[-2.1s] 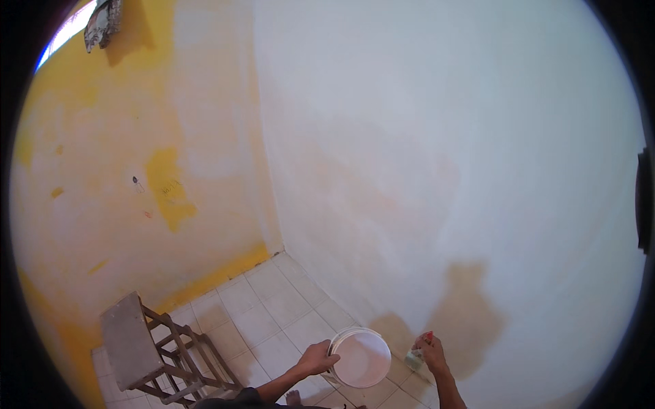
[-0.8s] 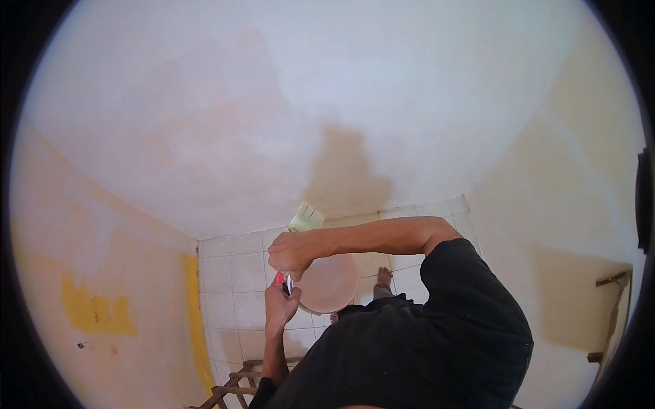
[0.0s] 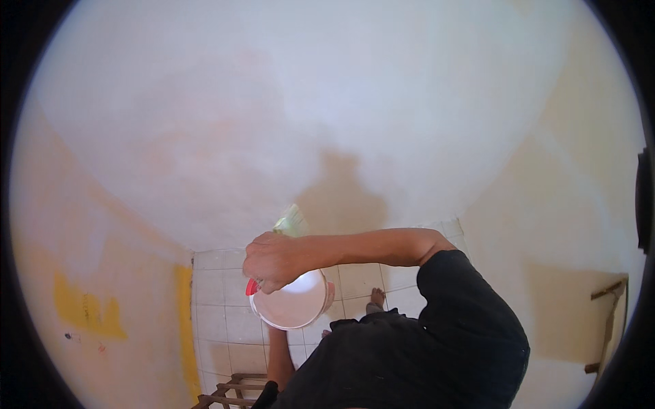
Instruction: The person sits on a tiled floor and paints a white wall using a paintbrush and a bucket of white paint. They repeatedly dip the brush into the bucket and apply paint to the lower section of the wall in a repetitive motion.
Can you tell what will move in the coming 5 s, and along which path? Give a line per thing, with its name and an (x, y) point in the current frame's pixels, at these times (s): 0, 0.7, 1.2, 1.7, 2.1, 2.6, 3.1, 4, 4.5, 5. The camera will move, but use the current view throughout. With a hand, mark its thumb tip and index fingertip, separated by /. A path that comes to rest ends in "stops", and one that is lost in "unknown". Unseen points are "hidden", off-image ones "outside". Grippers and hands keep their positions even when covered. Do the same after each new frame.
white paint bucket with red label: (289, 294) (269, 274) (270, 279) (272, 280) (282, 262) (289, 257) (284, 256) (279, 248) (286, 248) (292, 256)
paintbrush with red-tipped wooden handle: (281, 235) (263, 227) (315, 209) (354, 178) (340, 176) (286, 229) (283, 238) (287, 253) (289, 245) (288, 221)
left hand: (251, 294)/(276, 279) (266, 282)/(291, 266) (273, 284)/(292, 257) (251, 280)/(275, 251) (242, 289)/(259, 252) (235, 293)/(251, 258) (229, 290)/(248, 255) (236, 290)/(260, 257) (237, 287)/(259, 256) (235, 291)/(261, 264)
right hand: (271, 283)/(269, 273) (242, 244)/(254, 231) (282, 205)/(299, 208) (341, 170)/(350, 169) (342, 143)/(338, 148) (286, 233)/(284, 220) (279, 243)/(286, 230) (284, 256)/(292, 240) (289, 253)/(296, 237) (290, 233)/(296, 222)

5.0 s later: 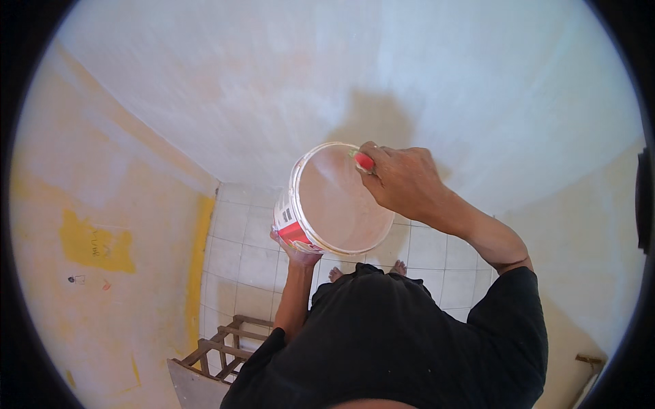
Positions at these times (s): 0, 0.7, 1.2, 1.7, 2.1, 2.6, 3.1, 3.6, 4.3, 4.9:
paintbrush with red-tipped wooden handle: (361, 161) (430, 112) outside (402, 119) (403, 104) (403, 83) (414, 41) (420, 132) (355, 176) (360, 163)
right hand: (362, 175)/(371, 163) (429, 118)/(429, 111) (444, 2)/outside (406, 123)/(401, 117) outside (403, 86)/(400, 84) (413, 59)/(411, 46) (424, 134)/(427, 123) (352, 180)/(361, 171) (365, 177)/(368, 166)

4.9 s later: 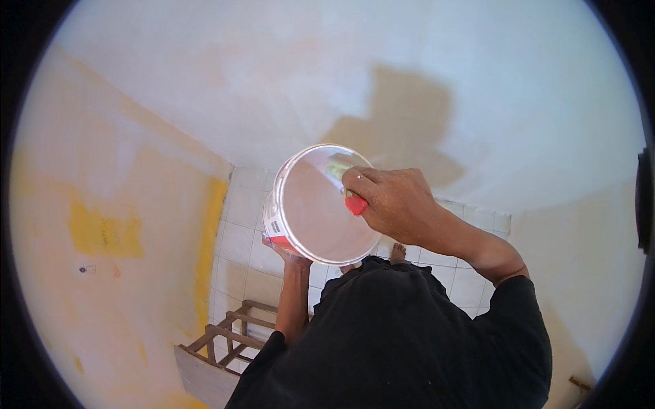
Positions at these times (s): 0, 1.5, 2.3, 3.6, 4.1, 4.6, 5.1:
white paint bucket with red label: (323, 206) (328, 198) (314, 196) (298, 198) (300, 194) (304, 195) (319, 206)
paintbrush with red-tipped wooden handle: (345, 182) (364, 205) (432, 99) outside (436, 48) (433, 61) (402, 146)
right hand: (349, 198)/(353, 186) (364, 216)/(372, 202) (436, 102)/(434, 96) outside (444, 54)/(443, 53) (430, 83)/(428, 71) (403, 148)/(406, 139)

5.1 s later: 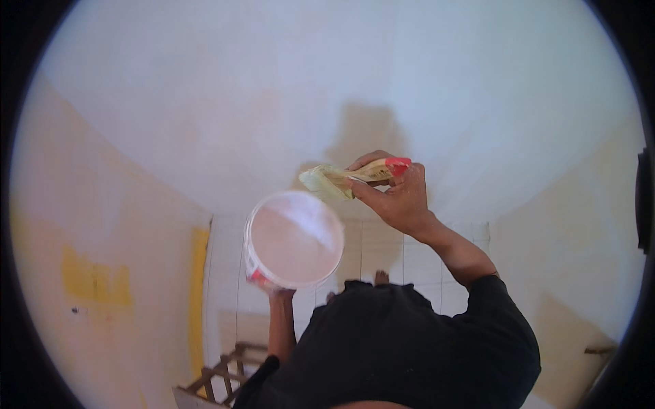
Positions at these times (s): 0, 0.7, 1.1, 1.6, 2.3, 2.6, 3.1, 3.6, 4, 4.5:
white paint bucket with red label: (294, 241) (314, 245) (317, 249) (314, 250) (309, 235) (312, 233) (305, 232) (294, 236) stops
paintbrush with red-tipped wooden handle: (351, 178) (328, 228) (334, 236) (338, 252) (338, 224) (350, 218) (390, 122) outside (383, 146) outside
left hand: (244, 273)/(268, 240) (249, 269)/(273, 236) (256, 268)/(279, 239) (256, 266)/(283, 240) (246, 267)/(274, 233) (249, 265)/(276, 231) (254, 268)/(278, 234) (253, 277)/(272, 243) stops
right hand: (351, 180)/(354, 172) (322, 230)/(331, 222) (329, 239)/(336, 228) (346, 261)/(344, 252) (340, 233)/(354, 221) (346, 224)/(359, 214) (393, 132)/(392, 123) (412, 22)/(408, 4) (387, 154)/(381, 145) (423, 4)/outside

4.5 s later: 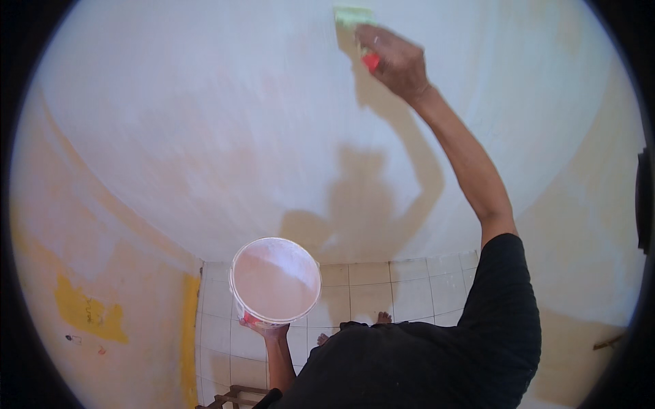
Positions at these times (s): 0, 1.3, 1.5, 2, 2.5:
white paint bucket with red label: (274, 282) (276, 284) (276, 284) (288, 282) (294, 288)
paintbrush with red-tipped wooden handle: (360, 35) (354, 181) (343, 73) (320, 243) (302, 273)
right hand: (372, 57)/(363, 44) (356, 187)/(355, 187) (350, 78)/(354, 79) (315, 246)/(320, 238) (299, 277)/(304, 265)

